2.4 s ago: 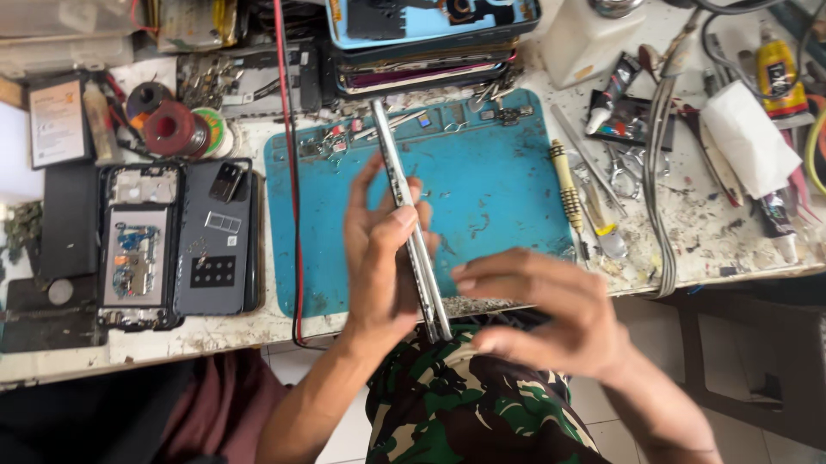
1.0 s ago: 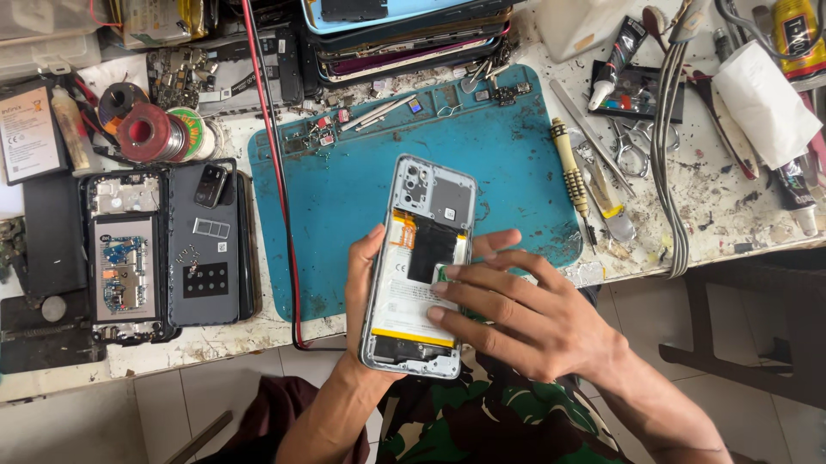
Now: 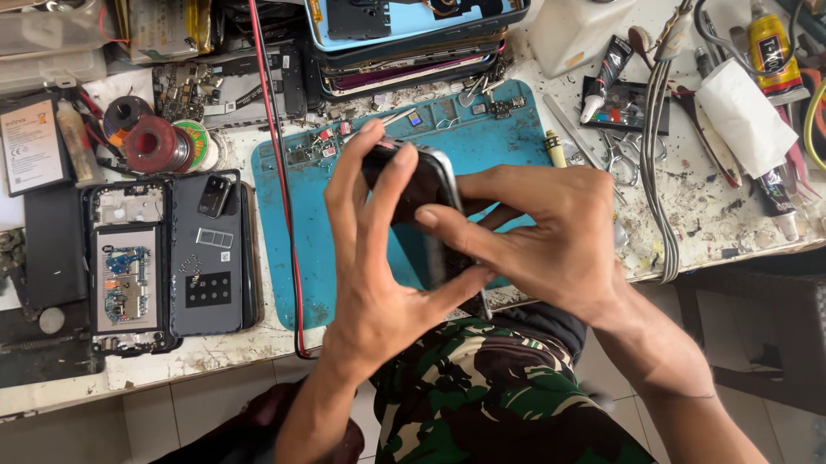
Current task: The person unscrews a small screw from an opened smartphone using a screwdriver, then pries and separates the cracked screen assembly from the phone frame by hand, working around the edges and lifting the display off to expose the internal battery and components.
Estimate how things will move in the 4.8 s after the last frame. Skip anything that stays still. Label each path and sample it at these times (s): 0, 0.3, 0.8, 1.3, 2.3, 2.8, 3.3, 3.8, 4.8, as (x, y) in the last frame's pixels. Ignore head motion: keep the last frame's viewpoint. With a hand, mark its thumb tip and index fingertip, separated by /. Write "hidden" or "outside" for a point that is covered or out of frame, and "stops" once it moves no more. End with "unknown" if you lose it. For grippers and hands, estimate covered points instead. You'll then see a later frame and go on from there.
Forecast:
opened smartphone with cracked screen: (429, 226) (424, 220) (438, 234) (440, 219) (412, 200) (414, 200) (409, 196) (407, 197) (407, 213)
left hand: (494, 263)/(404, 157) (467, 238)/(384, 140) (464, 213)/(436, 138) (469, 174)/(463, 121) (435, 143)/(426, 109) (433, 140)/(422, 108) (430, 136)/(418, 103) (427, 137)/(417, 106) (446, 171)/(424, 113)
right hand: (433, 216)/(443, 184) (456, 204)/(449, 161) (467, 249)/(466, 247) (459, 220)/(454, 212) (433, 258)/(417, 248) (434, 272)/(415, 264) (429, 280)/(409, 268) (424, 290)/(400, 290) (434, 303)/(424, 332)

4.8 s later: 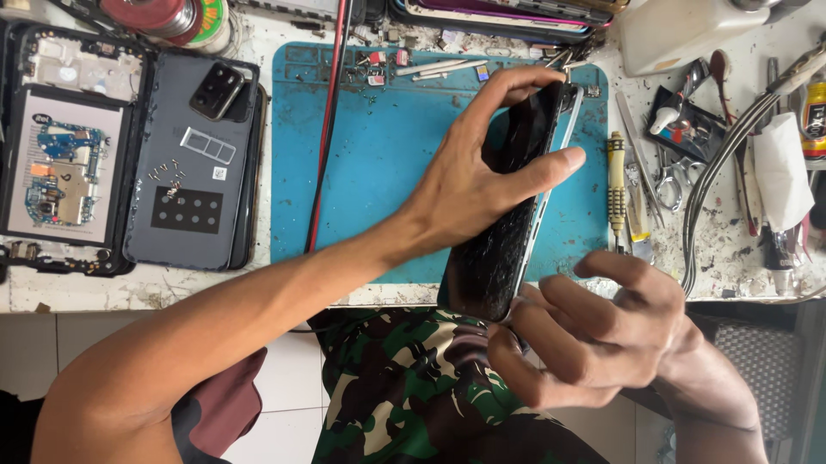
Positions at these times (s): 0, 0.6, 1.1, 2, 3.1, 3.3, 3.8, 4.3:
opened smartphone with cracked screen: (511, 201) (486, 192) (489, 181) (493, 178) (473, 158) (474, 152) (465, 153) (467, 148)
left hand: (578, 166)/(559, 88) (544, 132)/(533, 71) (536, 127)/(530, 62) (534, 126)/(531, 62) (482, 90)/(462, 21) (483, 89)/(457, 12) (480, 112)/(434, 26) (506, 129)/(468, 54)
right hand: (515, 310)/(506, 343) (475, 300)/(463, 344) (478, 304)/(460, 332) (491, 325)/(472, 339) (563, 219)/(571, 211) (498, 282)/(504, 254) (505, 279)/(500, 270) (501, 281)/(501, 253)

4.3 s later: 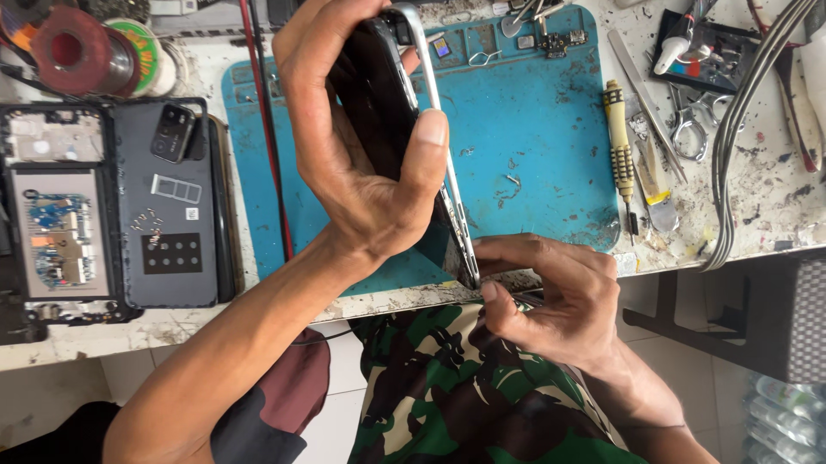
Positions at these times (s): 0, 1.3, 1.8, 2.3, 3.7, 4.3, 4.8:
opened smartphone with cracked screen: (410, 144) (402, 129) (389, 163) (355, 192) (397, 171) (403, 164) (432, 208)
left hand: (439, 118)/(365, 42) (422, 81)/(344, 21) (378, 108)/(321, 40) (344, 176)/(289, 71) (417, 171)/(338, 46) (405, 136)/(328, 43) (407, 122)/(400, 75)
right hand: (488, 279)/(485, 248) (480, 258)/(489, 235) (455, 298)/(468, 277) (419, 343)/(436, 297) (472, 285)/(469, 254) (477, 284)/(483, 277) (485, 347)/(500, 233)

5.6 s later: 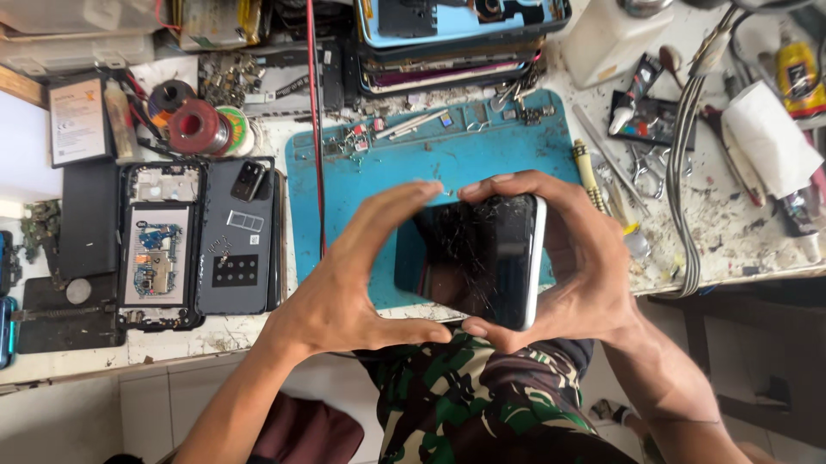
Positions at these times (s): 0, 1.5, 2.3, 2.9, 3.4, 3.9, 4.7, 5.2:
opened smartphone with cracked screen: (471, 260) (426, 241) (426, 240) (425, 241) (440, 248) (443, 249) (445, 239) (435, 257)
left hand: (446, 340)/(428, 193) (394, 279)/(418, 222) (400, 287)/(417, 221) (402, 292)/(419, 221) (416, 304)/(431, 228) (419, 305)/(434, 227) (408, 239)/(443, 272) (396, 244)/(444, 282)
right hand: (471, 328)/(501, 182) (476, 234)/(498, 197) (496, 224)/(498, 205) (504, 234)/(499, 211) (524, 241)/(525, 229) (526, 249)/(528, 237) (487, 216)/(512, 170) (477, 231)/(505, 182)

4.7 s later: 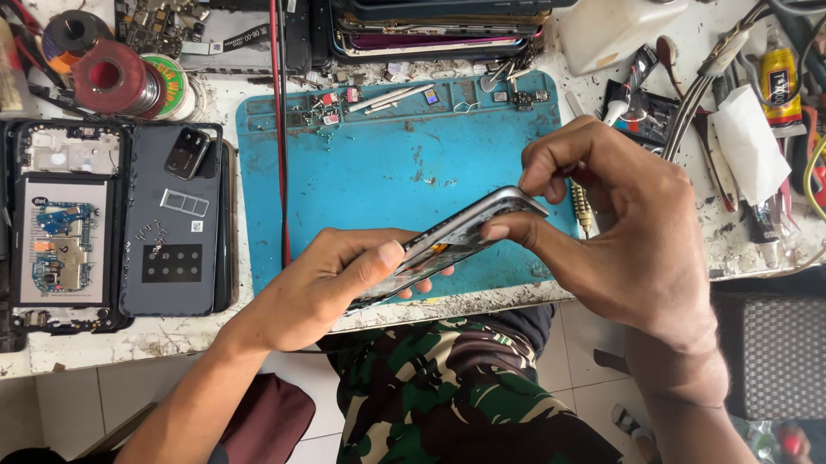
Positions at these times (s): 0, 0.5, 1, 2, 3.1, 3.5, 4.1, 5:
opened smartphone with cracked screen: (439, 251) (430, 275) (424, 310) (419, 215) (417, 206) (411, 201) (413, 215) (434, 251)
left hand: (396, 250)/(428, 280) (385, 258)/(433, 295) (371, 294)/(432, 323) (422, 278)/(378, 196) (432, 258)/(376, 191) (423, 250)/(368, 194) (423, 262)/(378, 207) (434, 306)/(391, 227)
right hand: (491, 231)/(527, 182) (483, 251)/(520, 196) (505, 283)/(521, 225) (481, 242)/(493, 177) (492, 224)/(495, 178) (503, 200)/(495, 156) (505, 215)/(493, 188) (536, 258)/(528, 224)

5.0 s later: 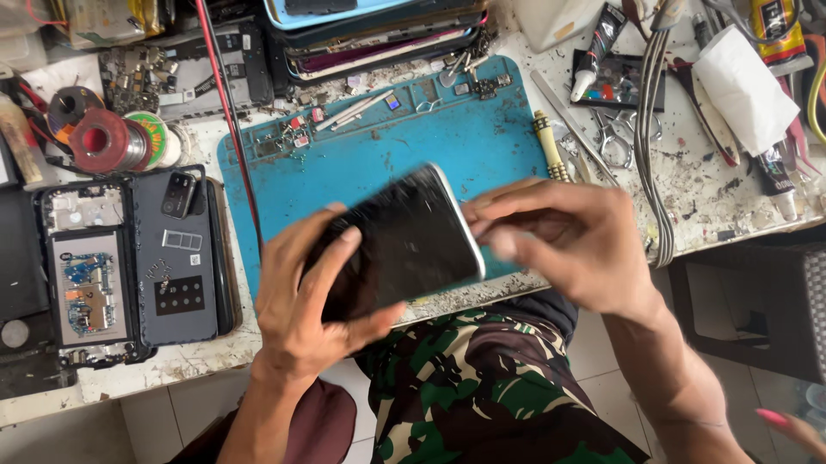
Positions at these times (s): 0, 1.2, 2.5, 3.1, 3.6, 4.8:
opened smartphone with cracked screen: (398, 247) (376, 309) (382, 317) (390, 310) (388, 285) (402, 294)
left hand: (407, 301)/(349, 231) (301, 316)/(401, 288) (330, 316)/(409, 304) (329, 310)/(409, 289) (339, 304)/(397, 268) (358, 354)/(391, 273)
right hand: (496, 241)/(485, 208) (435, 296)/(464, 214) (432, 229)/(430, 219) (463, 282)/(478, 225) (447, 241)/(462, 198) (466, 255)/(485, 229)

